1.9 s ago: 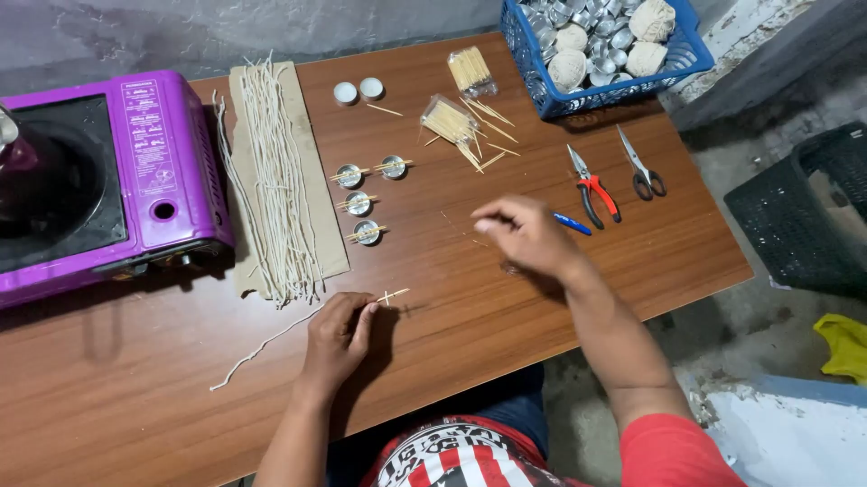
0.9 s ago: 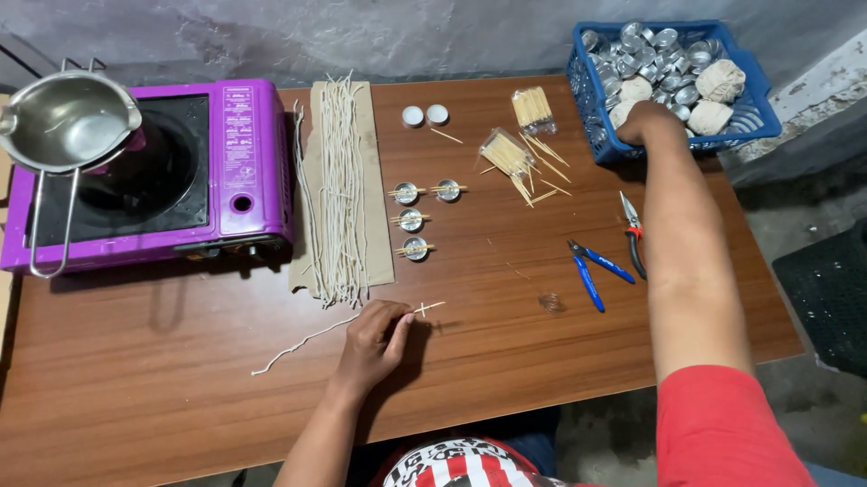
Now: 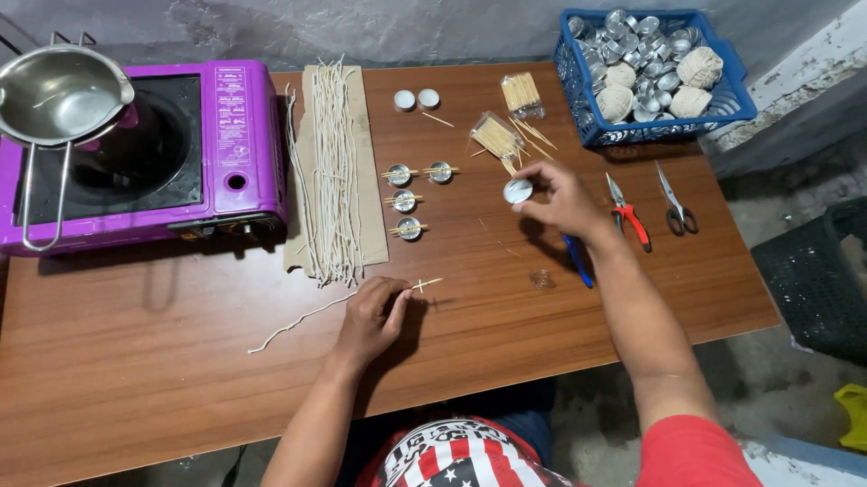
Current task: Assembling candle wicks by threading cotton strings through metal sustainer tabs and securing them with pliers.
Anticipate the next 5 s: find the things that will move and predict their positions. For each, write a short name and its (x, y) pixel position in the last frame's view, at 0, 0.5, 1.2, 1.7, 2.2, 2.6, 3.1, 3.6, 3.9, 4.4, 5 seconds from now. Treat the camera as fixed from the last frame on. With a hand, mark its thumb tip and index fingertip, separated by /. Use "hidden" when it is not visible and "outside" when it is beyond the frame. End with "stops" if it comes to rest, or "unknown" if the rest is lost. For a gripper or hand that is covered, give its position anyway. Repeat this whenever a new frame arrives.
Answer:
metal tealight cup: (518, 191) (457, 210) (443, 197) stops
toothpick holder with wick: (423, 284) (421, 285) (420, 285) (418, 285) (427, 290) (430, 294) (430, 285) (428, 285) (429, 286) (438, 263) (444, 193)
right hand: (514, 213)/(515, 179) (460, 226)/(458, 199) (444, 214)/(451, 183) (452, 214)/(451, 196) (444, 287)/(439, 282) (443, 289)/(440, 287) (449, 280)/(447, 280) (444, 284)/(441, 277) (443, 284)/(439, 281) (459, 263)/(455, 261) (463, 195)/(461, 190)

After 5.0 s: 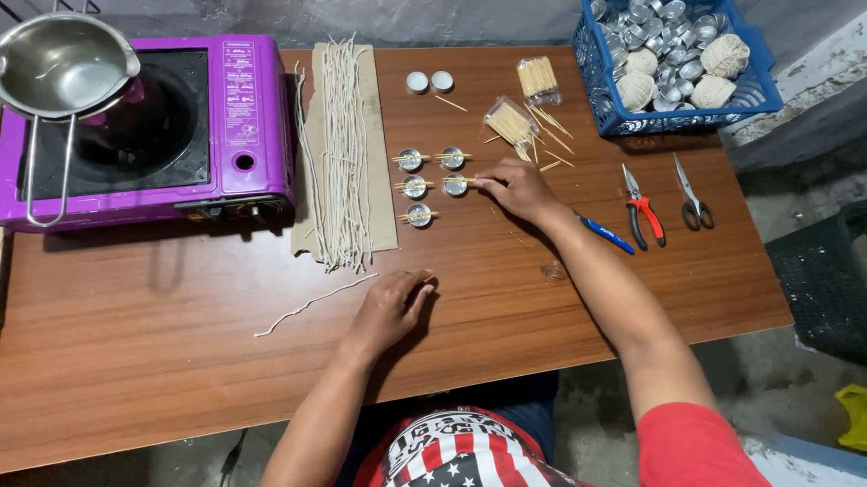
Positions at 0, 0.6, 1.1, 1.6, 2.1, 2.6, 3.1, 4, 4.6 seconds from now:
white cotton string: (312, 302) (312, 302) (312, 302) (312, 302) (287, 324) (307, 307) (318, 303) stops
blue-handled cutters: (604, 233) (604, 233) (604, 233) (604, 233) (604, 233) (604, 233) (580, 240) (584, 236) (593, 238)
left hand: (431, 289)/(432, 275) (432, 288)/(433, 278) (432, 288)/(432, 279) (362, 275)/(368, 262) (351, 291)/(352, 286) (365, 285)/(362, 285) (387, 282)/(384, 283) stops
right hand: (477, 183)/(476, 178) (472, 183)/(472, 179) (474, 183)/(472, 173) (504, 219)/(499, 210) (473, 275)/(471, 270) (475, 279)/(472, 275) (562, 231)/(564, 229) (590, 238)/(591, 227) (698, 210)/(699, 197)

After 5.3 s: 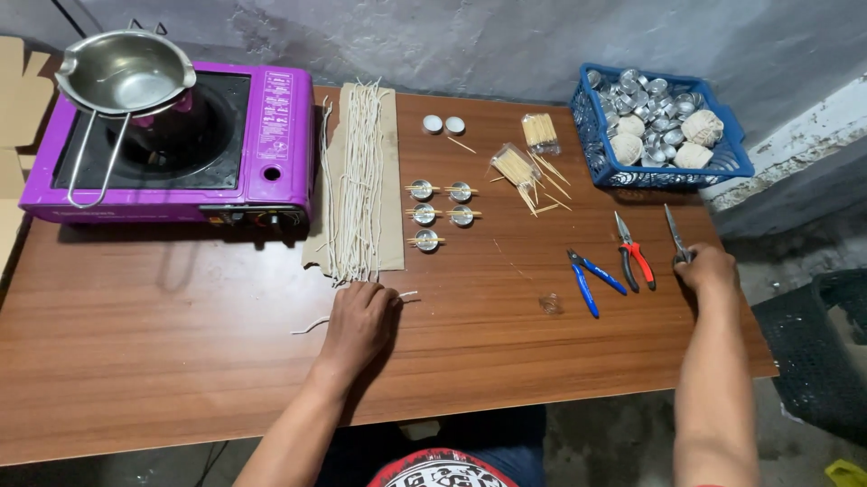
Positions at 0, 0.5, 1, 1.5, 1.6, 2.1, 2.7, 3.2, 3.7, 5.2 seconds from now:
black-handled scissors: (679, 243) (681, 237) (581, 255) (478, 279) (468, 291) (463, 322) (440, 330) (432, 327) stops
right hand: (677, 265)/(684, 260) (664, 255)/(678, 243) (572, 277)/(576, 251) (479, 296)/(468, 274) (470, 311)/(459, 291) (473, 343)/(454, 327) (446, 351)/(435, 336) (437, 350)/(427, 334) (429, 348)/(421, 332) (427, 350)/(419, 332)

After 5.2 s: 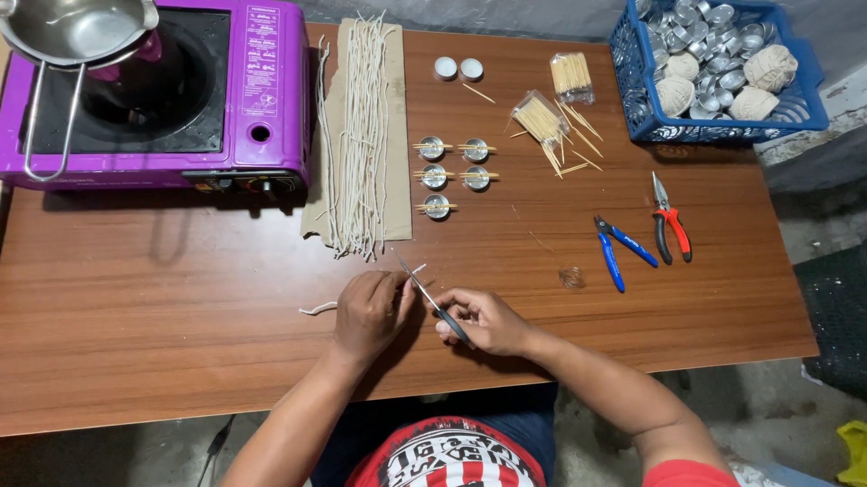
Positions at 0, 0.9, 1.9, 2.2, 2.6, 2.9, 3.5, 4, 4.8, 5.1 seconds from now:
white cotton string: (328, 306) (329, 305) (301, 300) (314, 302) stops
black-handled scissors: (438, 308) (437, 306) (478, 297) (609, 230) (724, 206) (705, 216) (688, 193) (702, 223) stops
short white wick piece: hidden hidden (394, 247) (394, 247) (398, 248) (409, 263) (415, 269) stops
left hand: (408, 280)/(405, 280) (408, 279)/(406, 279) (384, 278)/(383, 280) (381, 262)/(385, 252) (383, 261)/(389, 248) (394, 268)/(396, 270) (422, 276)/(420, 279) (414, 265)/(414, 262) (405, 260)/(406, 257) (403, 260)/(405, 257)
right hand: (437, 329)/(429, 308) (438, 327)/(429, 309) (477, 318)/(466, 282) (600, 249)/(605, 211) (722, 226)/(724, 218) (706, 230)/(704, 230) (680, 209)/(683, 200) (567, 143)/(567, 138) (555, 145)/(556, 140) (557, 147)/(559, 144)

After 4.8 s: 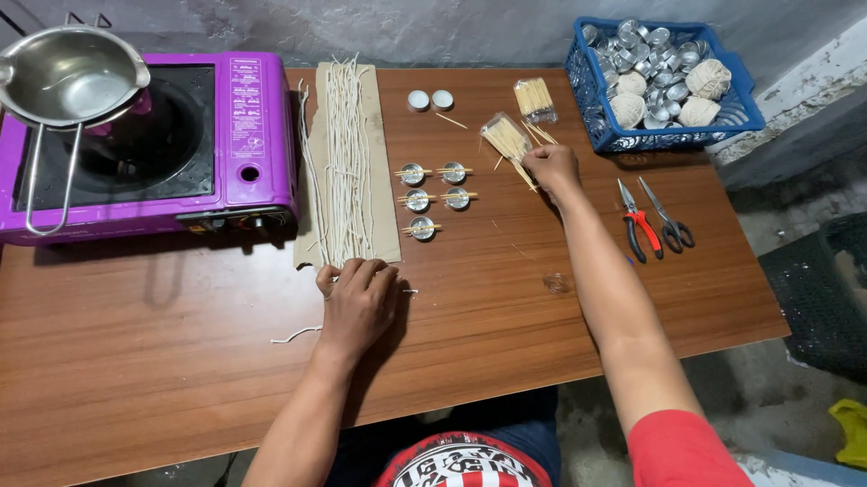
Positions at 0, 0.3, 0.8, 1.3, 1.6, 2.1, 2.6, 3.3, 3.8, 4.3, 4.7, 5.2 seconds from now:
pair of wooden toothpicks: hidden hidden hidden (526, 155) (534, 161) (537, 167) (480, 234) (448, 268) (446, 277) stops
left hand: (396, 277)/(396, 274) (394, 277)/(396, 274) (394, 277)/(394, 274) (394, 276)/(394, 273) (396, 276)/(396, 273) (403, 280)/(402, 278) (433, 272)/(428, 254) (434, 271)/(432, 265) (438, 276)/(433, 265) (439, 278)/(431, 265) (433, 272)/(422, 260) (434, 274)/(422, 264)
right hand: (525, 160)/(526, 155) (528, 162)/(529, 158) (517, 158)/(520, 153) (533, 158)/(530, 160) (548, 170)/(545, 172) (548, 179)/(544, 179) (501, 246)/(493, 244) (462, 279)/(456, 273) (459, 288)/(453, 283) stops

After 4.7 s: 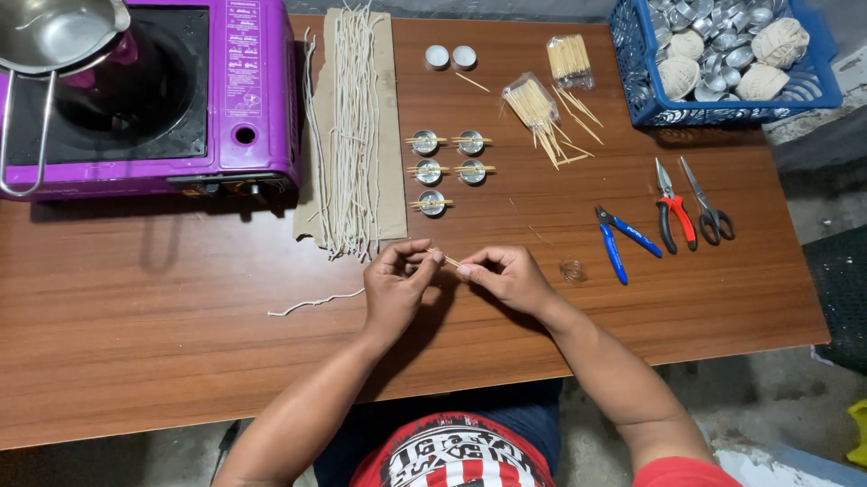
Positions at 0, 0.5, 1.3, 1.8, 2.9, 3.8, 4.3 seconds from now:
left hand: (440, 255)/(429, 241) (440, 257)/(428, 244) (437, 272)/(436, 270) (435, 276)/(438, 272) (441, 282)/(440, 276) (435, 281)/(443, 279) (443, 279)/(442, 274)

